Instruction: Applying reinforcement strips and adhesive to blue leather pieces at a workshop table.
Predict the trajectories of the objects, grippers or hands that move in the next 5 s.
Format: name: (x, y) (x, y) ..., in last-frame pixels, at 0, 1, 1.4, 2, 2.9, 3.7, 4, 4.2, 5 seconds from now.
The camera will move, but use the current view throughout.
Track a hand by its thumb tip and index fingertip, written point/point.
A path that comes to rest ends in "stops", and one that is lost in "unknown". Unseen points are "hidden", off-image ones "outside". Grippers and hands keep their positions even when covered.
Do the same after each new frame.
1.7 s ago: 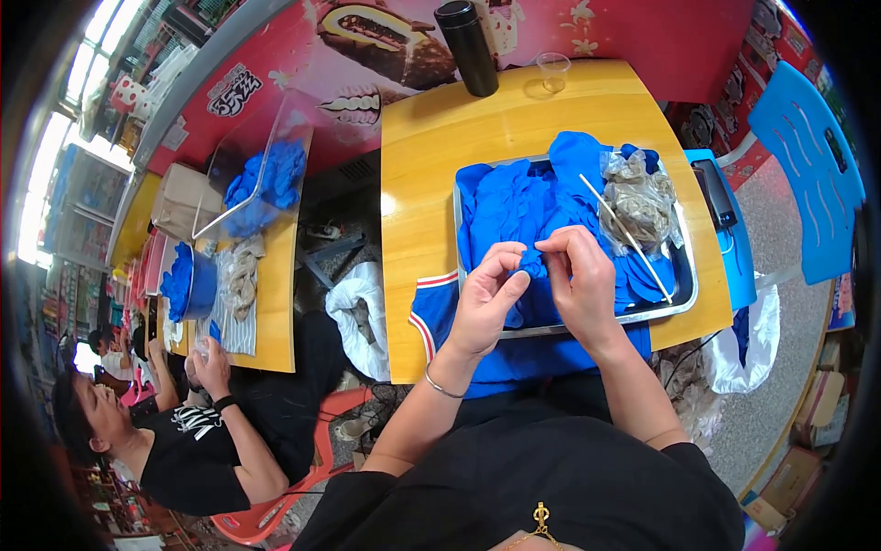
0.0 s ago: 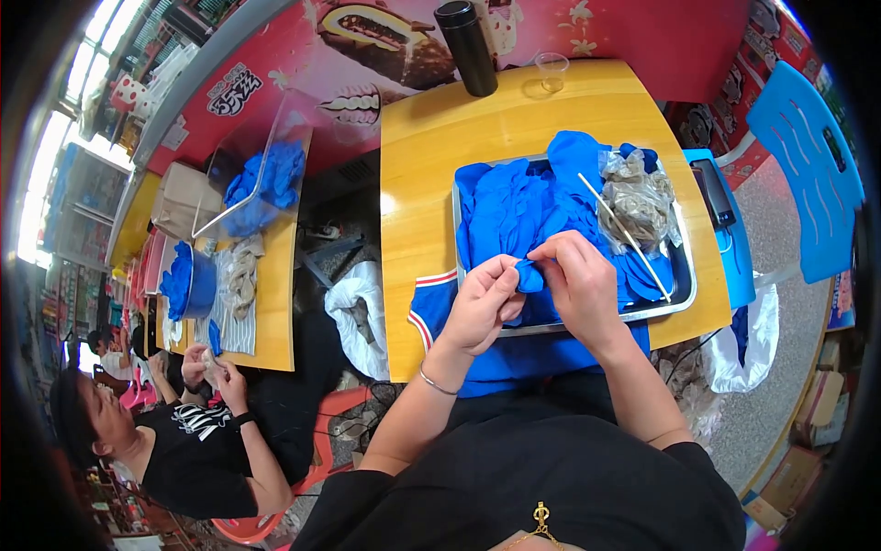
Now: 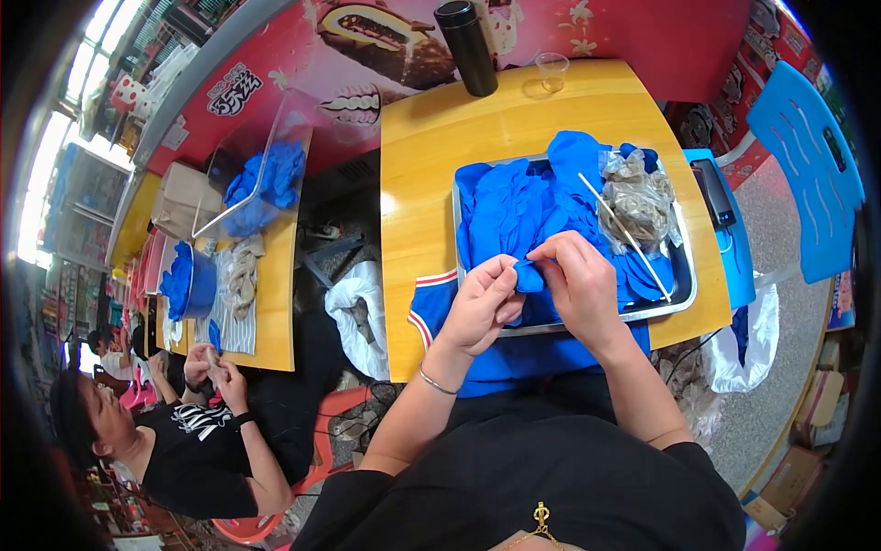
small blue fabric piece: (529, 275) (522, 272) (524, 250) (532, 284) (519, 265) (523, 264) (529, 268) (531, 275) (532, 280)
left hand: (515, 264)/(525, 265) (496, 256)/(502, 225) (485, 255)/(491, 212) (548, 303)/(511, 234) (515, 271)/(494, 222) (507, 265)/(495, 227) (522, 281)/(505, 238) (526, 288)/(515, 250) (529, 294)/(510, 273)
right hand: (550, 257)/(548, 253) (542, 272)/(545, 265) (543, 273)/(544, 262) (550, 273)/(554, 266) (548, 276)/(548, 261) (545, 279)/(559, 278) (546, 274)/(560, 281) (553, 261)/(557, 282) (550, 259)/(560, 283)

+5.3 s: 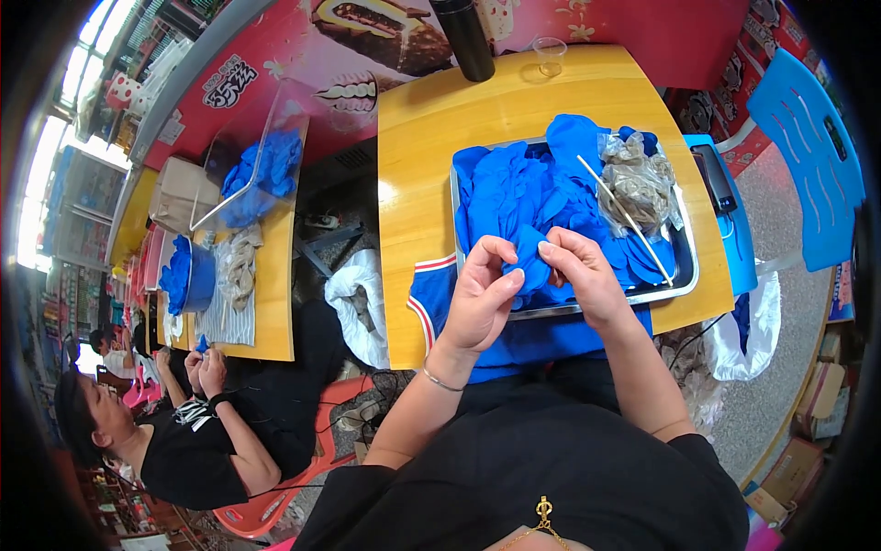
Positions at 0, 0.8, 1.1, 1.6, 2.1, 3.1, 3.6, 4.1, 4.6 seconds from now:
small blue fabric piece: (529, 260) (530, 259) (533, 261) (530, 247) (525, 250) (474, 214) (481, 213) (491, 220) (490, 252)
thin wooden stick: (626, 216) (626, 216) (626, 216) (626, 216) (626, 216) (544, 266) (551, 267) (534, 265) (539, 270)
left hand: (523, 273)/(507, 253) (523, 273)/(510, 246) (525, 268)/(510, 247) (512, 261)/(500, 237) (526, 261)/(521, 229) (445, 222)/(464, 229) (444, 228)/(471, 220) (476, 238)/(464, 207) (497, 242)/(496, 233)
right hand: (544, 240)/(558, 265) (546, 238)/(554, 261) (549, 237)/(554, 260) (550, 235)/(554, 259) (595, 238)/(598, 242) (601, 282)/(599, 276) (590, 281)/(590, 271) (571, 292)/(565, 288) (570, 297)/(566, 291)

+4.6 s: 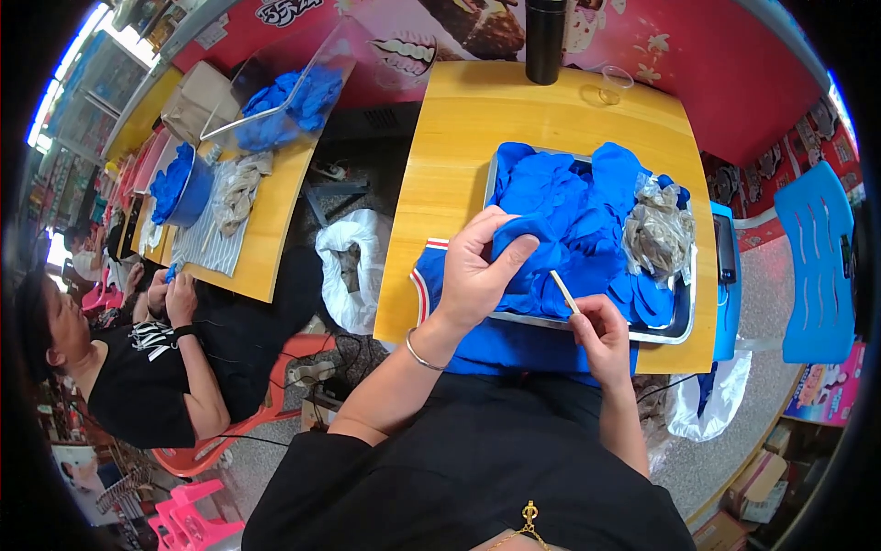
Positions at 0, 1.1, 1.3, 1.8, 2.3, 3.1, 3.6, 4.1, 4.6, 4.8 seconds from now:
small blue fabric piece: (527, 248) (533, 267) (521, 259) (508, 274) (519, 289) (524, 307) (531, 283) (543, 282) (528, 270) (515, 290)
thin wooden stick: (557, 280) (558, 296) (550, 294) (541, 298) (557, 306) (565, 315) (559, 308) (569, 317) (554, 302) (549, 314)
left hand: (538, 241)/(537, 232) (499, 235)/(530, 219) (506, 233)/(526, 221) (498, 247)/(512, 232) (531, 271)/(534, 246) (541, 311)/(551, 282) (549, 284)/(552, 271) (567, 288)/(564, 280) (557, 260)/(531, 263) (551, 256)/(551, 259)
right hand: (576, 313)/(573, 307) (566, 329)/(562, 319) (565, 322)/(563, 313) (561, 328)/(558, 320) (567, 328)/(570, 321) (571, 328)/(577, 320) (568, 329)/(568, 320) (573, 330)/(574, 322) (581, 322)/(581, 312) (581, 334)/(580, 325)

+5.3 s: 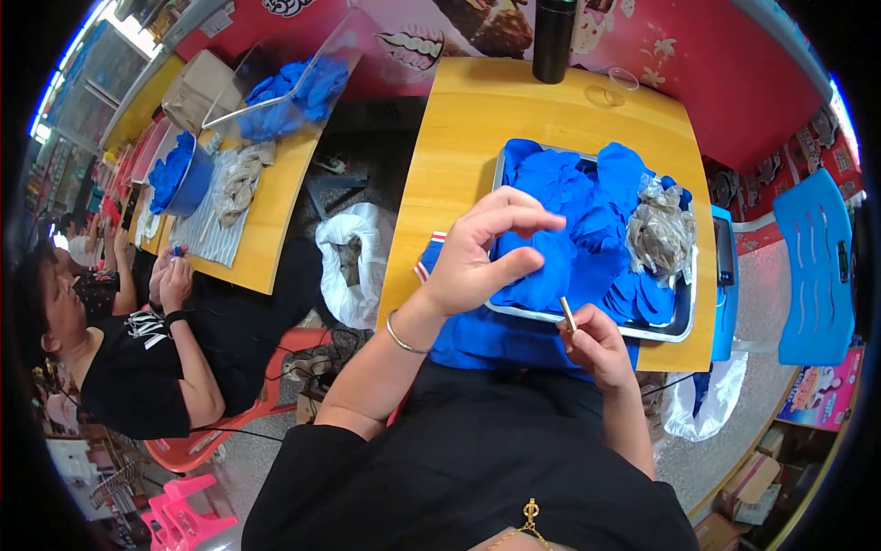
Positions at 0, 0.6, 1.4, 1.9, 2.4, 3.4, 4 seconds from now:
small blue fabric piece: (537, 270) (535, 240) (525, 267) (530, 274) (525, 273) (525, 291) (515, 309)
thin wooden stick: (564, 304) (557, 281) (563, 291) (554, 308) (557, 292) (551, 303) (551, 314)
left hand: (539, 246)/(561, 217) (525, 233)/(526, 215) (541, 250)/(536, 240) (555, 268)/(563, 252) (532, 245)/(543, 225) (541, 276)/(548, 246) (538, 296)/(555, 272)
right hand: (577, 331)/(566, 325) (571, 315)/(569, 307) (575, 315)/(574, 306) (565, 324)/(554, 318) (569, 318)/(564, 308) (562, 327)/(560, 318) (568, 333)/(560, 326)

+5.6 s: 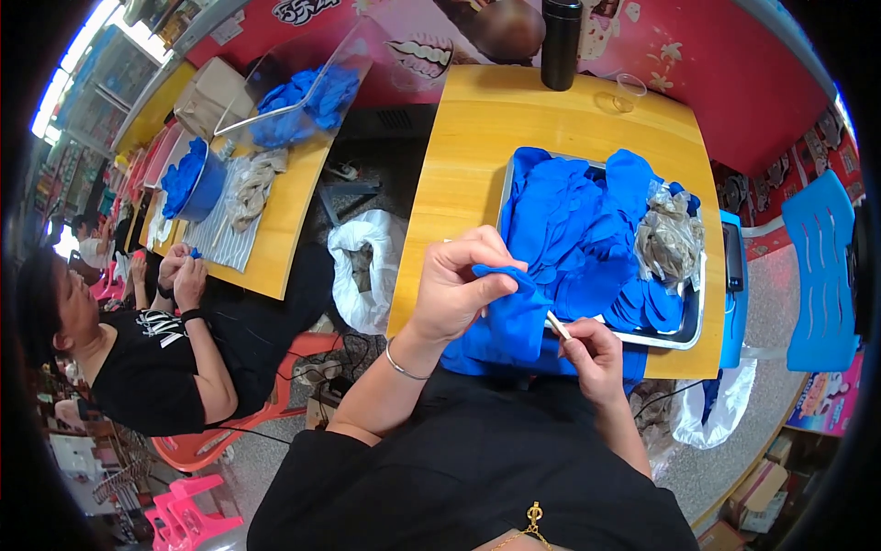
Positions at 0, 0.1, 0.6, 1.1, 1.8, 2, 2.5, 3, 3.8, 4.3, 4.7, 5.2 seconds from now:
small blue fabric piece: (516, 311) (514, 314) (526, 274) (506, 280) (517, 288) (519, 287) (525, 297) (526, 298) (537, 287) stops
thin wooden stick: (553, 320) (551, 324) (559, 297) (550, 306) (554, 313) (556, 312) (555, 324) (558, 317) (564, 308) (560, 317) stops
left hand: (516, 281)/(518, 266) (515, 287)/(517, 271) (515, 269)/(530, 243) (505, 273)/(514, 250) (508, 290)/(514, 271) (518, 296)/(517, 274) (529, 313)/(528, 289) (526, 309)/(527, 288) (522, 268)/(541, 250) (526, 270)/(538, 256) (522, 272)/(530, 264) (524, 278)/(529, 269)
right hand: (568, 338)/(563, 331) (566, 341)/(560, 334) (586, 324)/(585, 316) (580, 333)/(577, 323) (577, 332)/(577, 322) (582, 334)/(580, 322) (576, 343)/(565, 334) (576, 334)/(575, 318) (581, 326)/(582, 311) (570, 335)/(570, 321) (570, 331)/(574, 320) (567, 327)/(568, 317)

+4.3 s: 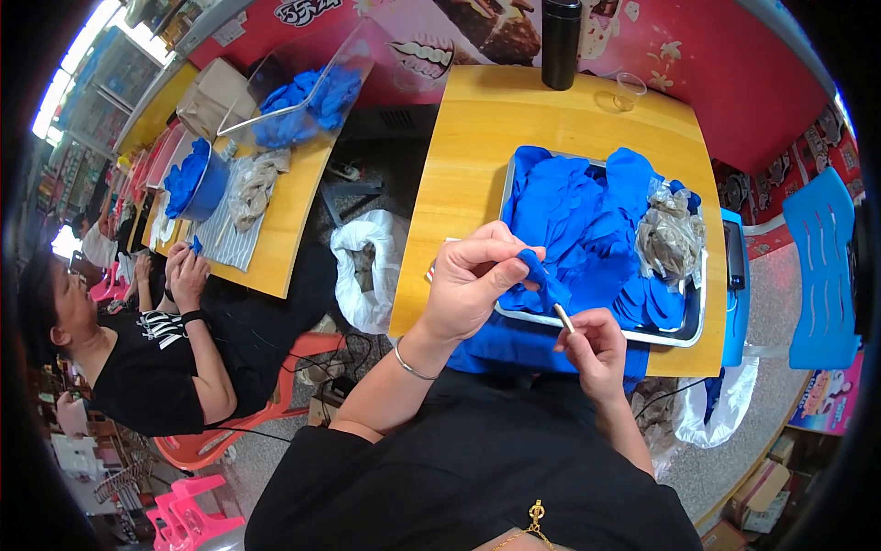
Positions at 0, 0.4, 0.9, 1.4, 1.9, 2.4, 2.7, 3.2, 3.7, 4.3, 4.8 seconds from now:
small blue fabric piece: (542, 281) (543, 285) (542, 287) (545, 288) (545, 301) (548, 305) (551, 290) (541, 293) (538, 306) (540, 314) (532, 313)
left hand: (528, 265)/(540, 252) (524, 268)/(531, 260) (526, 274)/(530, 265) (541, 278)/(548, 262) (551, 278)/(550, 262) (552, 289)/(549, 282) (550, 280)/(543, 265) (560, 290)/(559, 277) (552, 294)/(570, 269) (553, 310)/(573, 279) (527, 288)/(552, 273)

